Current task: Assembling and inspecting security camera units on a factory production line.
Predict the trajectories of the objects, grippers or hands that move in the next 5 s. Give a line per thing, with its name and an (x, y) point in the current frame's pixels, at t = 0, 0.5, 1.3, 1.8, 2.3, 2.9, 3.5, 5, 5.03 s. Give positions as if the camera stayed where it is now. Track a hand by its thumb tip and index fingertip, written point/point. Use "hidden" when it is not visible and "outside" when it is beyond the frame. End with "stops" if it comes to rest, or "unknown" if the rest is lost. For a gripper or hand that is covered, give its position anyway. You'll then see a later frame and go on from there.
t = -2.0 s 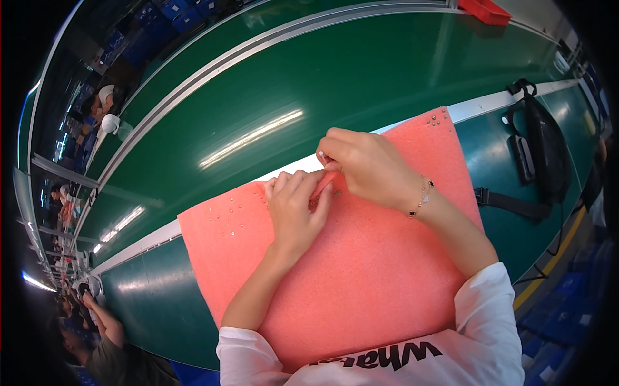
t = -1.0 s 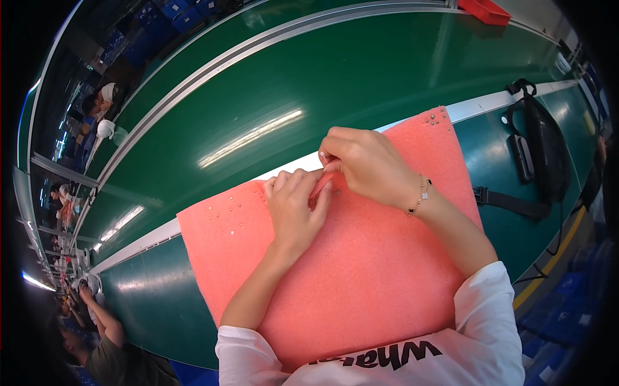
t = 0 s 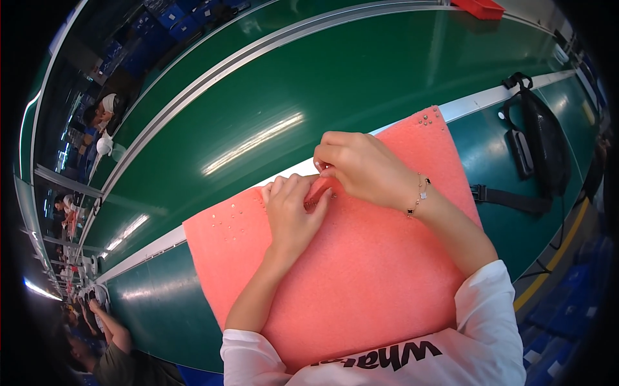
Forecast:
small cotton swab: (323, 166) (319, 165) (311, 175) (309, 173) (311, 166) (314, 167) (320, 178) (323, 169) (323, 170)
right hand: (329, 171)/(329, 166) (333, 172)/(329, 167) (329, 180)/(330, 173) (330, 176)/(330, 171) (334, 172)/(331, 168) (332, 172)/(328, 168) (339, 182)/(332, 177) (335, 176)/(334, 172) (334, 176)/(334, 172)

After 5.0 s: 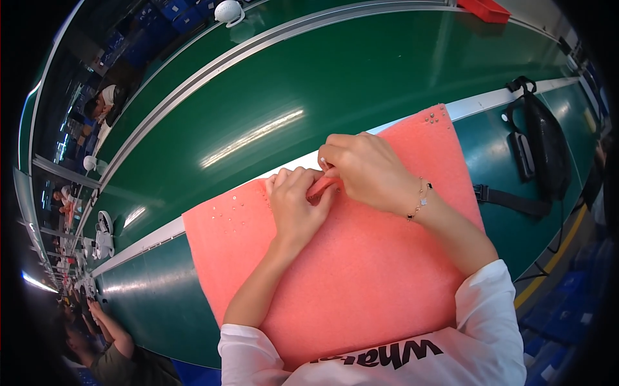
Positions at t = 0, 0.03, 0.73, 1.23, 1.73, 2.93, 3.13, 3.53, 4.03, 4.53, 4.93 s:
small cotton swab: (325, 164) (325, 164) (329, 160) (327, 155) (326, 152) (331, 158) (322, 157) (328, 162) (327, 151) (326, 152) (326, 157)

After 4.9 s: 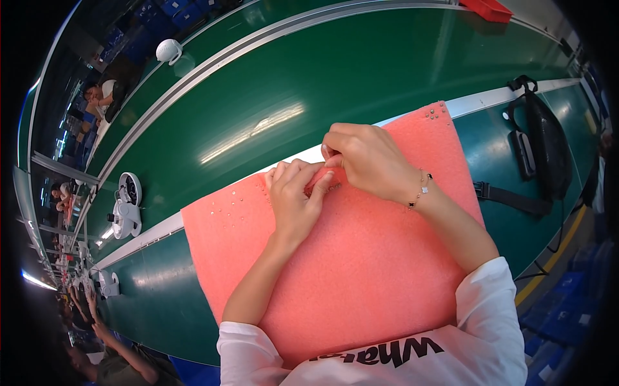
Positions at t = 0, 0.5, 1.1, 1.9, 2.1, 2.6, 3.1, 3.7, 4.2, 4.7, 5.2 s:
white security camera body: (126, 218) (126, 218) (126, 218) (126, 218) (126, 218) (137, 210) (141, 194) (165, 199) (230, 324) (220, 330) (236, 334)
black-faced camera dome cover: (130, 188) (130, 188) (130, 188) (130, 188) (130, 188) (130, 188) (121, 196) (277, 184) (325, 230) (360, 286) (298, 284)
left hand: (331, 175)/(324, 169) (330, 174)/(323, 169) (333, 176)/(328, 169) (322, 181)/(326, 165) (313, 177)/(313, 156) (134, 204)/(140, 219) (135, 198)/(141, 198) (155, 166)/(172, 158) (309, 212)/(327, 197) (260, 299)/(257, 281) (286, 321)/(277, 299)
right hand: (335, 159)/(339, 155) (333, 156)/(335, 150) (340, 159)/(341, 157) (336, 172)/(337, 136) (335, 180)/(334, 135) (325, 204)/(308, 151) (321, 204)/(291, 159) (326, 231)/(290, 233) (306, 204)/(295, 191) (358, 314)/(332, 272) (307, 269)/(310, 245)

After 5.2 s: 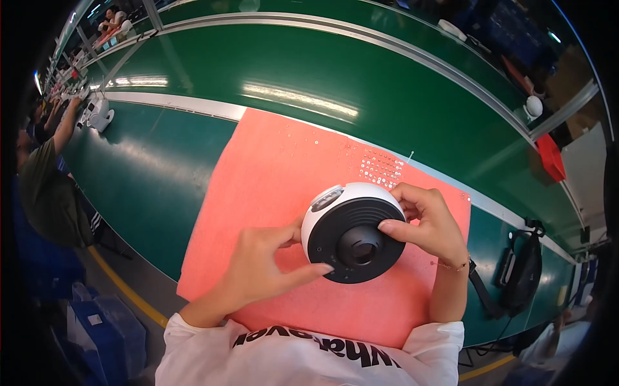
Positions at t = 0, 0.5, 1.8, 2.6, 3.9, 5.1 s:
white security camera body: (342, 236) (346, 235) (345, 237) (415, 119) (378, 111) (378, 111)
black-faced camera dome cover: (355, 234) (353, 232) (351, 235) (375, 146) (385, 88) (385, 88)
left hand: (323, 261)/(315, 239) (321, 249)/(281, 241) (328, 247)/(311, 235) (330, 122)/(356, 111) (394, 175)/(388, 141) (392, 188)/(387, 169)
right hand: (376, 226)/(382, 212) (376, 194)/(392, 215) (359, 209)/(358, 200) (379, 202)/(449, 129) (405, 164)/(408, 164) (418, 155)/(415, 162)

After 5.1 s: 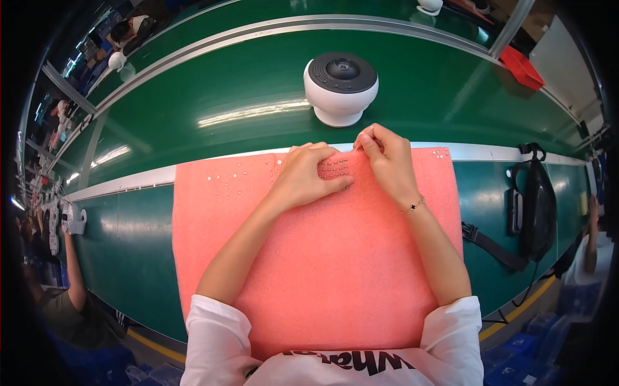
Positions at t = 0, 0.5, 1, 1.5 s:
right hand: (361, 135)/(361, 144) (357, 140)/(360, 146) (356, 150)/(360, 149) (353, 160)/(358, 158)

